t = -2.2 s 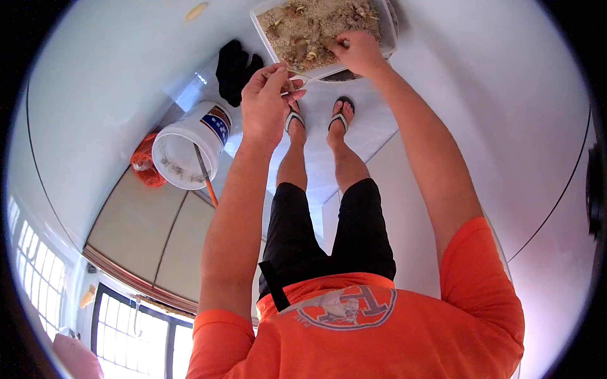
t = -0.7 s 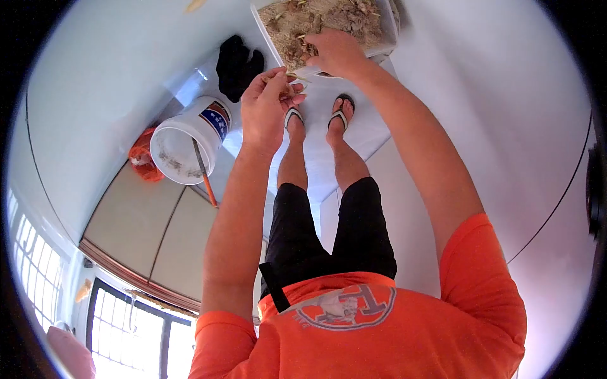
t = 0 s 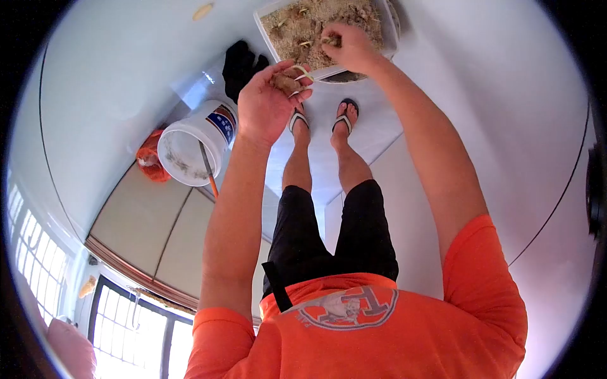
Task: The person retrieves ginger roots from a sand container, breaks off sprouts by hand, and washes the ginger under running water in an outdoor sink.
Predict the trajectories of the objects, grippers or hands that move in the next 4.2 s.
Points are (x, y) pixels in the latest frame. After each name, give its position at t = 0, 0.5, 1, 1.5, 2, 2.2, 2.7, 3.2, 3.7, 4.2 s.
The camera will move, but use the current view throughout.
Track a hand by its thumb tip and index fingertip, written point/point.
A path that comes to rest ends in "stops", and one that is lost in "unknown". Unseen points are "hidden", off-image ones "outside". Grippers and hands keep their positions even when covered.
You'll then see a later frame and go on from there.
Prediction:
bunch of sprouted ginger roots: (286, 83) (318, 51) (328, 60) (330, 64) (337, 70) (334, 73) (306, 91) (303, 94) (312, 89) (323, 80)
ginger root with curled sprouts: (330, 40) (352, 32) (364, 50) (401, 89) (415, 97) (422, 98) (370, 65) (361, 53) (361, 50) (355, 51)
left hand: (267, 67)/(294, 63) (302, 28)/(324, 31) (320, 38)/(337, 39) (315, 52)/(326, 42) (308, 42)/(346, 47) (307, 44)/(341, 52) (301, 73)/(307, 71) (289, 71)/(303, 77) (310, 68)/(315, 68) (330, 58)/(329, 53)
right hand: (324, 44)/(324, 35) (335, 35)/(333, 28) (344, 53)/(333, 39) (373, 54)/(365, 44) (388, 59)/(382, 54) (399, 59)/(393, 53) (355, 45)/(352, 43) (370, 35)/(352, 31) (360, 52)/(355, 32) (347, 46)/(347, 34)

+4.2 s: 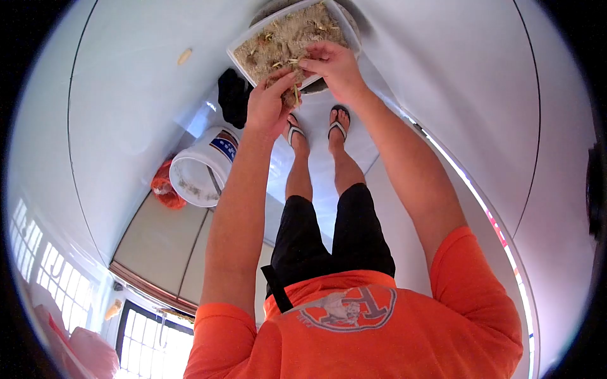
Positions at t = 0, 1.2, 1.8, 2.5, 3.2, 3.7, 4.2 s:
bunch of sprouted ginger roots: (289, 95) (286, 91) (280, 105) (278, 98) (281, 97) (287, 100) (288, 123)
ginger root with curled sprouts: (299, 66) (293, 64) (296, 57) (291, 65) (295, 61) (296, 63) (313, 61)
left hand: (290, 76)/(291, 71) (285, 71)/(285, 69) (280, 84)/(284, 80) (275, 72)/(278, 71) (279, 72)/(280, 69) (287, 78)/(287, 74) (285, 98)/(288, 97)
right hand: (304, 61)/(302, 50) (294, 55)/(290, 49) (298, 52)/(296, 39) (295, 65)/(287, 52) (302, 63)/(295, 47) (295, 67)/(292, 52) (308, 61)/(306, 52)

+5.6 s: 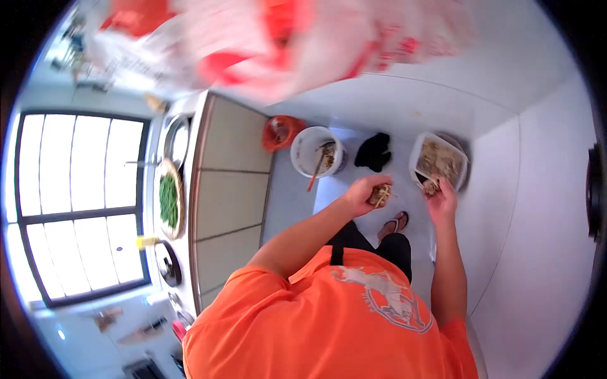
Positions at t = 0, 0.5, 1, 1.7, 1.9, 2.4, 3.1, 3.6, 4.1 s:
bunch of sprouted ginger roots: (379, 195) (282, 221) (220, 230) (198, 251) (194, 262) (175, 293) (186, 340) (188, 343) (206, 359)
ginger root with curled sprouts: (432, 186) (340, 202) (242, 212) (196, 224) (187, 233) (170, 266) (163, 291) (175, 309) (185, 334)
left hand: (386, 174)/(388, 182) (282, 203)/(286, 210) (207, 216)/(216, 218) (187, 249)/(192, 241) (184, 259)/(188, 254) (166, 287)/(170, 288) (181, 337)/(184, 338) (182, 342)/(185, 342) (202, 360)/(203, 359)
right hand: (444, 180)/(436, 177) (345, 189)/(339, 192) (237, 195)/(237, 202) (187, 210)/(191, 220) (178, 221)/(183, 231) (162, 260)/(168, 266) (160, 290)/(164, 292) (171, 310)/(176, 311) (182, 335)/(186, 335)

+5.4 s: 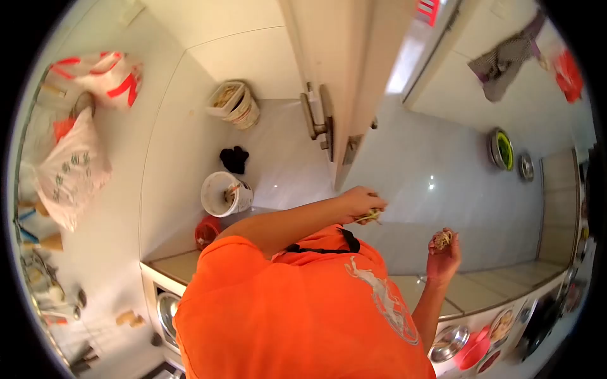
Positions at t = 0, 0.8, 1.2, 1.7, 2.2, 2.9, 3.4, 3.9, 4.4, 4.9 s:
bunch of sprouted ginger roots: (370, 215) (288, 194) (243, 167) (215, 129) (209, 115) (209, 109) hidden hidden hidden hidden
ginger root with curled sprouts: (441, 241) (300, 198) (265, 157) (240, 101) (230, 84) (219, 115) stops
white plastic tray of sand: (227, 98) (227, 98) (227, 98) (227, 98) (227, 98) (225, 98) (226, 103) (223, 119) (226, 124) (228, 126)
left hand: (387, 202)/(380, 210) (290, 178)/(293, 181) (241, 154)/(244, 157) (216, 120)/(216, 124) (209, 107)/(211, 111) (214, 105)/(214, 110) (214, 111)/(215, 115) (217, 131)/(217, 133) (217, 134)/(219, 136) (218, 134)/(220, 138)
right hand: (459, 234)/(447, 228) (296, 178)/(290, 182) (257, 139)/(254, 145) (235, 89)/(234, 93) (224, 76)/(226, 79) (235, 89)/(238, 91) (239, 96)/(240, 98) (233, 108)/(236, 110) (234, 92)/(237, 93) (238, 115)/(240, 116)

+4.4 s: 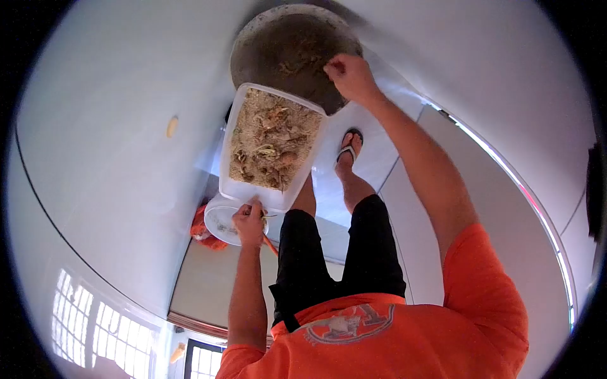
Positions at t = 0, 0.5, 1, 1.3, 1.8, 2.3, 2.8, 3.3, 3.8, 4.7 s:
knobby ginger piece: hidden hidden hidden (287, 57) (295, 67) (303, 70) (313, 65) (335, 53) hidden hidden
right hand: (325, 68)/(331, 68) (292, 72)/(293, 72) (293, 73)/(296, 71) (292, 58)/(295, 58) (301, 66)/(302, 67) (309, 74)/(306, 69) (311, 75)/(317, 71) (318, 74)/(322, 68) (325, 70)/(332, 67) (310, 56)/(313, 54)

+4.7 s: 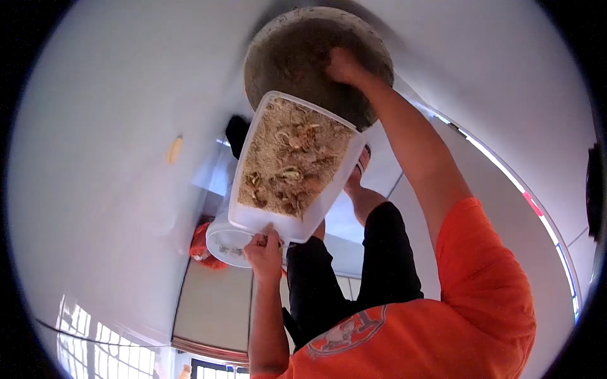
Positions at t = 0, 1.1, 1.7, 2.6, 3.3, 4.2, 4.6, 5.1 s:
bunch of sprouted ginger roots: hidden hidden hidden (290, 251) hidden outside outside outside
white plastic tray of sand: (294, 164) (317, 95) (313, 91) (318, 86) stops
knobby ginger piece: hidden hidden hidden (429, 207) (458, 361) (386, 370) (365, 364) hidden
left hand: (272, 230)/(277, 240) (269, 166)/(269, 179) (270, 154)/(269, 160) (241, 233)/(290, 218) unknown
right hand: (328, 66)/(330, 64) (379, 50)/(389, 53) (387, 53)/(388, 51) (415, 174)/(408, 185) (466, 362)/(449, 363) (395, 367)/(388, 366) (370, 362)/(367, 360) (383, 362)/(390, 356)

